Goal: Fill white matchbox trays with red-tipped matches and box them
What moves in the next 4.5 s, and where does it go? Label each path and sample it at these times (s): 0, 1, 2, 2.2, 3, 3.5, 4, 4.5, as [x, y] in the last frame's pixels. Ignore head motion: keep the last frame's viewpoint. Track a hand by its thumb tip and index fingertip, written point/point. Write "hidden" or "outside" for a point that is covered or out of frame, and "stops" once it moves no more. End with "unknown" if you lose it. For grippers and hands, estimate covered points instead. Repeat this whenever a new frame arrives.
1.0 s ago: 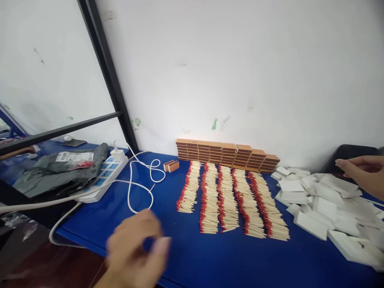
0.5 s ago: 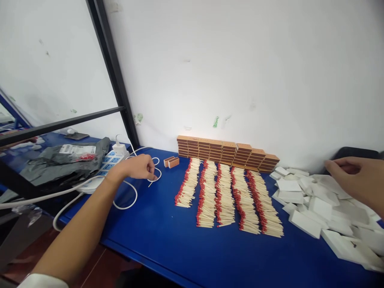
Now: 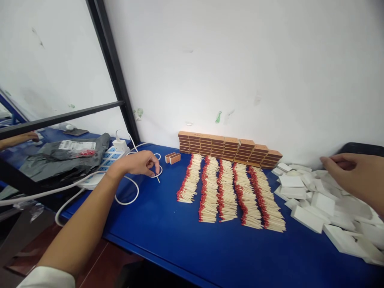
brown matchbox sleeve: [175, 159] hidden hidden hidden [176, 159] [176, 156] [179, 157] [217, 179]
white charging cable: [145, 164] [141, 153] stops
left hand: [155, 177]/[157, 176] [192, 165]/[192, 165] [193, 172]/[192, 172] [195, 169]/[194, 170] [175, 156]/[173, 154] [177, 158]/[173, 155] [178, 159]/[174, 157] [218, 186]/[211, 172]
right hand: [318, 162]/[329, 166] [323, 159]/[329, 164] [317, 160]/[321, 164] [317, 161]/[321, 164] [316, 161]/[319, 164] [310, 161]/[314, 166] [312, 160]/[315, 165] [219, 182]/[225, 173]

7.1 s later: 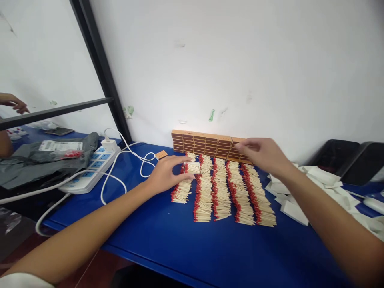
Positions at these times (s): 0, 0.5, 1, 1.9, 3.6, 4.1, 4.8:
brown matchbox sleeve: [161, 155] [161, 155] [161, 155] hidden hidden hidden [186, 154]
white matchbox tray: [192, 168] [186, 164] [189, 165] [191, 157] [195, 149] hidden hidden
bunch of red-tipped matches: [192, 167] [186, 164] [189, 165] [190, 161] [189, 159] [189, 159] hidden
left hand: [195, 178]/[193, 161] [188, 172]/[188, 157] [189, 171]/[187, 152] [180, 159]/[180, 155] [174, 162]/[177, 150] [163, 160]/[162, 151] [181, 162]/[181, 147]
right hand: [235, 144]/[237, 149] [190, 157]/[193, 167] [191, 163]/[195, 169] [193, 161]/[196, 163] [201, 151]/[201, 151] unknown

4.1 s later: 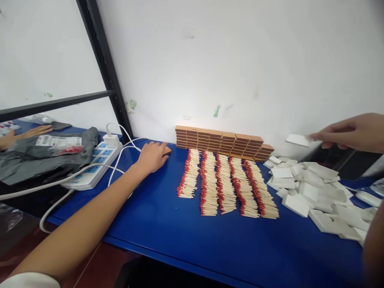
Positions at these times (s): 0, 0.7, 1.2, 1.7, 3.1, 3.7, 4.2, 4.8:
brown matchbox sleeve: hidden [193, 150] [195, 152] [193, 155] [275, 137] [269, 144] stops
white matchbox tray: hidden hidden hidden hidden [188, 153] [190, 156] [192, 159] [195, 160]
bunch of red-tipped matches: hidden hidden hidden hidden [188, 153] [190, 155] [192, 159] [194, 160]
left hand: [167, 156]/[165, 147] [187, 157]/[187, 142] [192, 160]/[192, 148] [192, 161]/[190, 150] [189, 160]/[185, 149] [189, 163]/[187, 151] [191, 167]/[192, 155] [192, 166]/[193, 151]

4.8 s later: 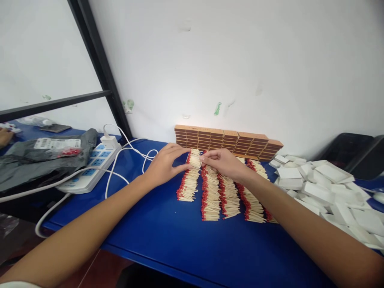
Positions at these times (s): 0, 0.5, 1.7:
left hand: [192, 168]/[193, 151] [185, 153]/[186, 146] [188, 156]/[187, 151]

